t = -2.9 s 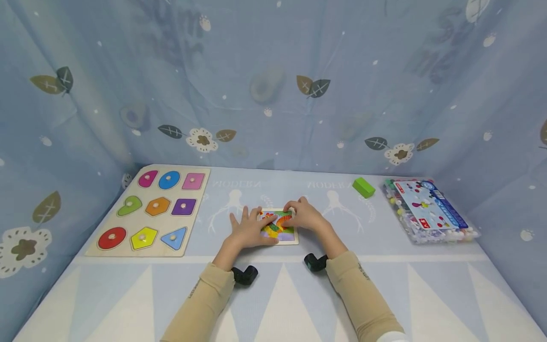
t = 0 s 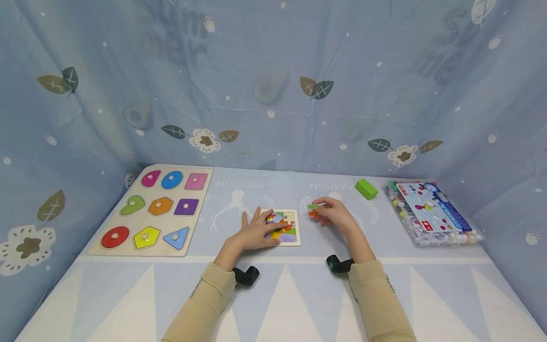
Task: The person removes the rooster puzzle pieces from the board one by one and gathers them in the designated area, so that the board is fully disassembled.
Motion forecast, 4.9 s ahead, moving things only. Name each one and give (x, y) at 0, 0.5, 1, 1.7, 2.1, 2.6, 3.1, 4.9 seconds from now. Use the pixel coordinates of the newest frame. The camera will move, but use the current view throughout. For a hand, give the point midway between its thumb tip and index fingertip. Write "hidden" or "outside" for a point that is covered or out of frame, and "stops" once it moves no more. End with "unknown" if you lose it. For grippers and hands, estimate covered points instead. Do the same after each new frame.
green and orange rooster tail puzzle piece: (314, 211) (335, 210) (347, 210) (361, 211) (365, 213) (369, 213) stops
right hand: (311, 207) (333, 206) (348, 207) (362, 210) (366, 213) (371, 213) (370, 214) (314, 201)

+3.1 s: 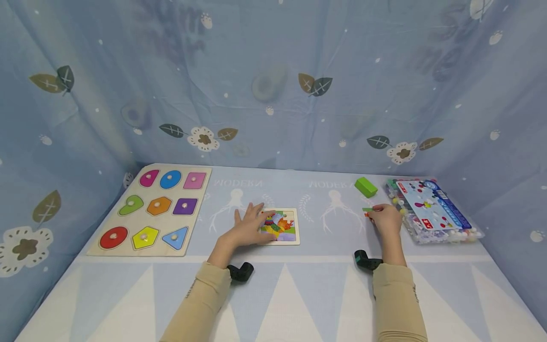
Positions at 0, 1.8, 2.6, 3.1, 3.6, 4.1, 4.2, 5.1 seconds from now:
right hand: (370, 213) (313, 200) (288, 210) (283, 215) (282, 218) (282, 216) (282, 216) (280, 212)

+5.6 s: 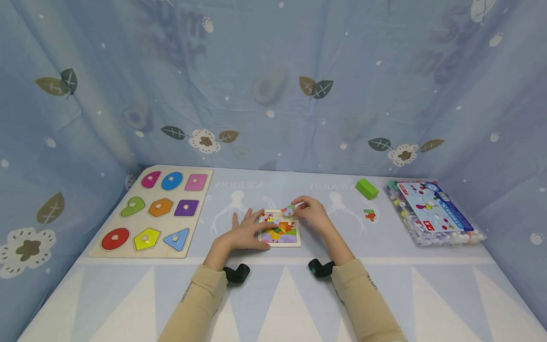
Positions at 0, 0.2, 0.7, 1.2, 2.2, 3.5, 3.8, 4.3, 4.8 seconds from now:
pale blue and green puzzle piece: (288, 211) (300, 210) (317, 209) (330, 209) (352, 213) stops
right hand: (290, 209) (302, 208) (321, 207) (334, 207) (358, 210) (353, 206) (339, 204) (308, 205) (286, 209)

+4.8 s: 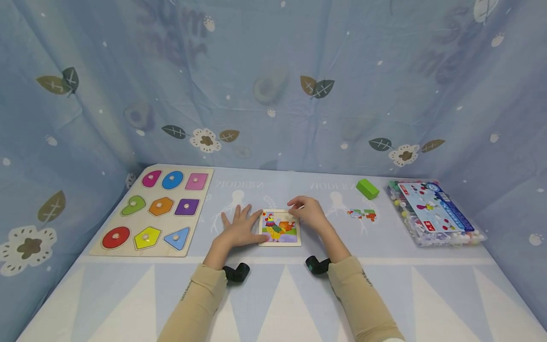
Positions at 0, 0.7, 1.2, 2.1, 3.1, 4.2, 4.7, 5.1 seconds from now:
rooster head puzzle piece: (269, 218) (269, 218) (270, 218) (269, 216) (273, 212) (320, 208) (329, 209) (336, 212)
right hand: (286, 209) (271, 220) (270, 220) (271, 219) (275, 211) (322, 204) (332, 205) (340, 207)

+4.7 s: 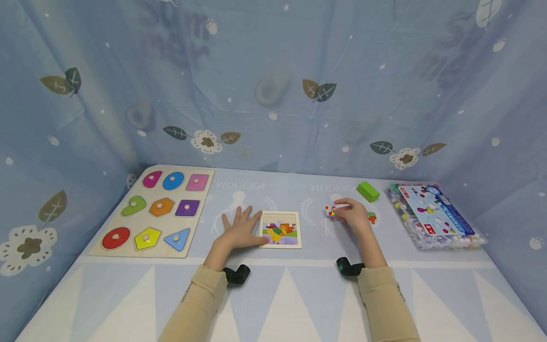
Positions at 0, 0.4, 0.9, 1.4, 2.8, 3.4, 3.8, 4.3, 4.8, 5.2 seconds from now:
rooster head puzzle piece: (329, 211) (336, 214) stops
orange and green cross-shaped puzzle piece: (291, 229) (291, 229) (291, 229) (291, 229) (291, 229) (291, 229) (290, 229) (299, 220) (324, 220) (340, 220)
right hand: (333, 207) (341, 209) (345, 210) (340, 208) (293, 231) (293, 229) (293, 228) (303, 220) (327, 217) (342, 218)

